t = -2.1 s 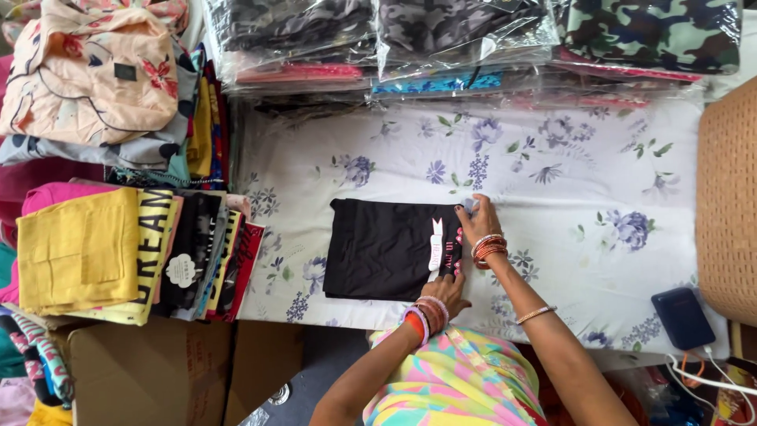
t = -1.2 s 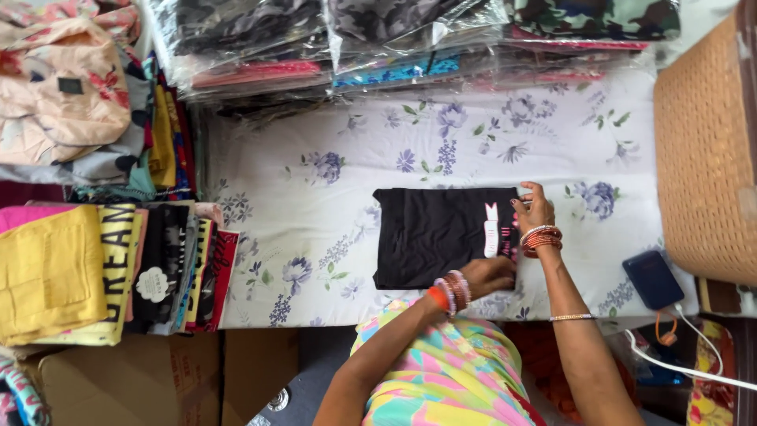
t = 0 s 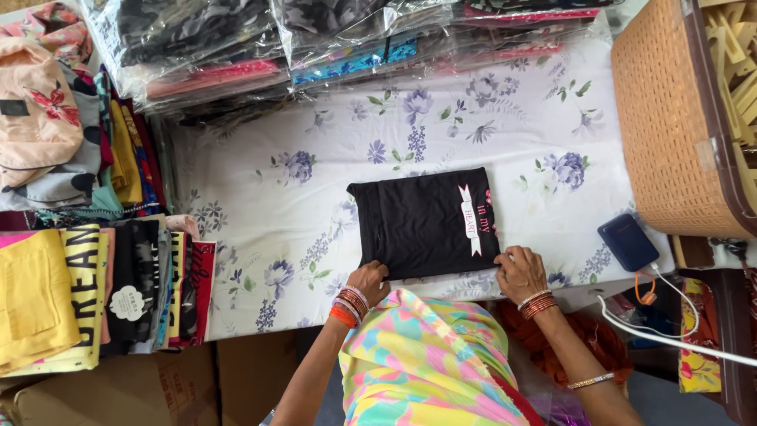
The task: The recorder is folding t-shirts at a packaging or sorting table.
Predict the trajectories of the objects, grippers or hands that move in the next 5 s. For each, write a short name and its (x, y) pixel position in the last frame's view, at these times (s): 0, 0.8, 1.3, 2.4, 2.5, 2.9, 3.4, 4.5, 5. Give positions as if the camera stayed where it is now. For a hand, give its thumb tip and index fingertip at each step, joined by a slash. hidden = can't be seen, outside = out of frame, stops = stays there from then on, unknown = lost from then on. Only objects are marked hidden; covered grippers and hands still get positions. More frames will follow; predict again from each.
black butterfly-print t-shirt: (423, 224) (417, 225) (421, 233) (426, 231) (425, 212) (422, 149) (420, 221) (419, 216) (422, 227)
left hand: (384, 282)/(383, 276) (400, 240)/(376, 215) (407, 216)/(393, 188) (369, 200)/(362, 191) (362, 194)/(360, 186) (353, 186)/(357, 183) (360, 269)/(372, 268) (392, 257)/(390, 234) (395, 209)/(377, 181)
right hand: (503, 268)/(499, 260) (463, 227)/(482, 196) (441, 208)/(445, 179) (473, 190)/(479, 180) (480, 177)/(487, 161) (498, 167)/(500, 156) (500, 254)/(486, 254) (465, 236)/(486, 206) (444, 202)/(448, 176)

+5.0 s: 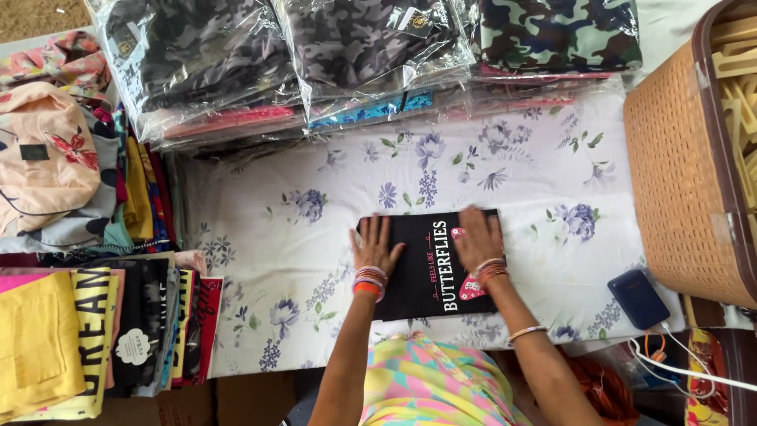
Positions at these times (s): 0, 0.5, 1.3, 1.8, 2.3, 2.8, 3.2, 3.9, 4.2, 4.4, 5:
left hand: (405, 245)/(388, 216) (409, 236)/(392, 210) (416, 296)/(413, 266) (400, 320)/(400, 293) (420, 241)/(411, 213) (389, 229)/(376, 205) (391, 229)/(377, 204) (402, 233)/(385, 207) (423, 259)/(415, 230) (413, 296)/(412, 266) (403, 296)/(400, 269)
right hand: (455, 238)/(459, 211) (458, 225)/(476, 199) (445, 282)/(457, 253) (482, 291)/(504, 263) (434, 238)/(444, 210) (493, 207)/(493, 199) (496, 207)/(497, 204) (477, 218)/(499, 192) (460, 232)/(478, 204) (459, 276)/(461, 246) (490, 263)/(512, 241)

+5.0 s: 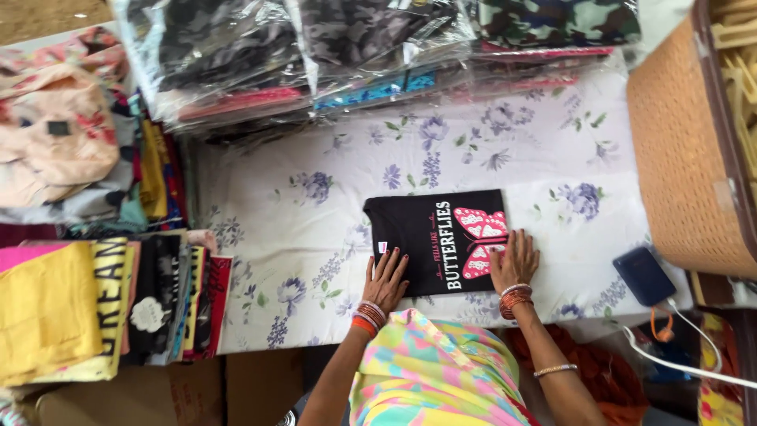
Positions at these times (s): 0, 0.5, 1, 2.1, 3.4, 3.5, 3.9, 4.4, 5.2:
black butterfly-print t-shirt: (438, 243) (434, 250) (441, 246) (437, 243) (138, 342) (93, 344) outside stops
left hand: (406, 281)/(404, 255) (390, 265)/(367, 251) (392, 264)/(375, 254) (478, 319)/(492, 314) (157, 327)/(148, 279) (115, 331)/(95, 287) outside outside outside
right hand: (493, 251)/(514, 229) (489, 240)/(510, 223) (487, 240)/(509, 218) (475, 235)/(475, 226) (265, 287)/(263, 242) (224, 287)/(218, 242) (120, 304)/(115, 262) (325, 244)/(318, 238) (356, 247)/(351, 241)

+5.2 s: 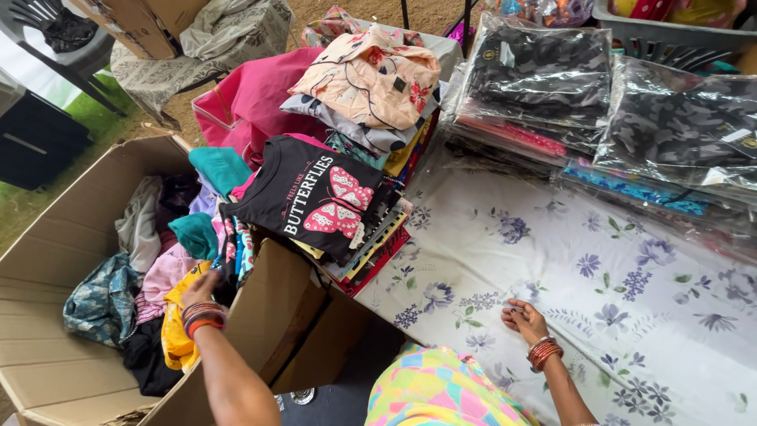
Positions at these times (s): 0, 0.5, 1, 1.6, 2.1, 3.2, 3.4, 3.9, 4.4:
black butterfly-print t-shirt: (225, 288) (188, 270) (234, 328) (497, 370) (412, 306) (566, 325) (569, 294) (583, 326) (616, 304)
left hand: (214, 273)/(210, 272) (131, 282)/(119, 284) (204, 289)/(172, 244) (471, 385)/(531, 371) (411, 227)/(431, 214) (518, 295)/(532, 243) (548, 316)/(538, 283) (615, 286)/(611, 271) (615, 229)/(620, 225)
right hand: (511, 309)/(508, 301) (507, 325)/(503, 315) (540, 341)/(536, 329) (512, 404)/(503, 316) (430, 399)/(440, 380) outside/(752, 280) (674, 261)/(675, 256) (659, 307)/(680, 255) (711, 355)/(687, 337)

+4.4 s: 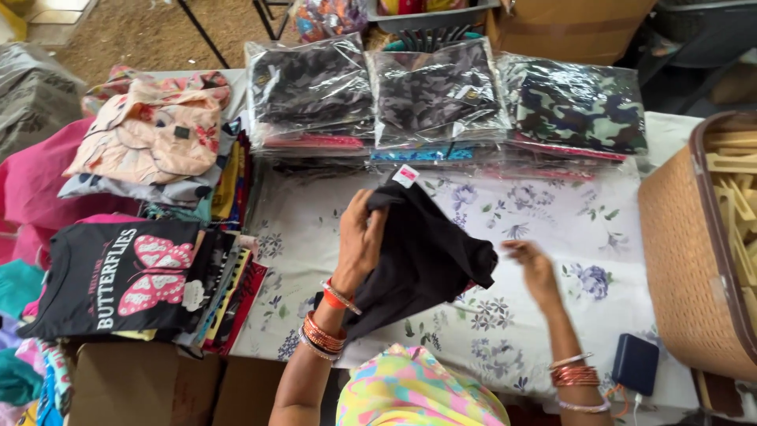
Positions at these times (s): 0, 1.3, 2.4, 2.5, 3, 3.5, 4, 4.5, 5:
black butterfly-print t-shirt: (414, 260) (443, 285) (460, 255) (437, 254) (431, 260) (436, 259) (441, 259) (431, 272) (432, 281)
left hand: (383, 202)/(388, 196) (418, 205)/(433, 207) (356, 337)/(356, 330) (344, 346)/(344, 339) (355, 330)/(343, 319) (346, 304)/(347, 307) (347, 301)/(346, 307) (323, 319)/(316, 313) (323, 350)/(314, 352)
right hand: (520, 255)/(505, 249) (557, 262)/(553, 255) (400, 165)/(396, 146) (365, 187)/(361, 163) (528, 272)/(533, 257) (539, 331)/(557, 327) (550, 331)/(562, 331) (566, 344)/(576, 346) (565, 359)/(576, 360)

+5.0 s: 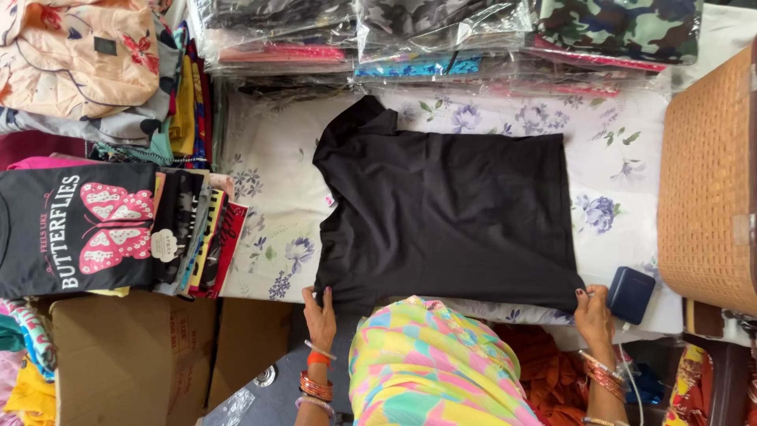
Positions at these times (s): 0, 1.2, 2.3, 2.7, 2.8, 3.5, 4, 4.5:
black butterfly-print t-shirt: (444, 215) (446, 207) (443, 199) (447, 203) (450, 204) (468, 215) (449, 214) (451, 210)
left hand: (329, 289)/(321, 291) (566, 159)/(566, 152) (560, 123)/(566, 109) (568, 131)/(566, 125) (571, 133)/(576, 119) (336, 150)/(332, 140) (348, 125)/(333, 118) (351, 115)/(347, 109)
right hand: (578, 291)/(589, 291) (562, 286)/(585, 280) (561, 310)/(565, 315) (570, 310)/(573, 310) (573, 305)/(579, 305) (524, 186)/(530, 173) (552, 134)/(559, 114) (562, 135)/(570, 128)

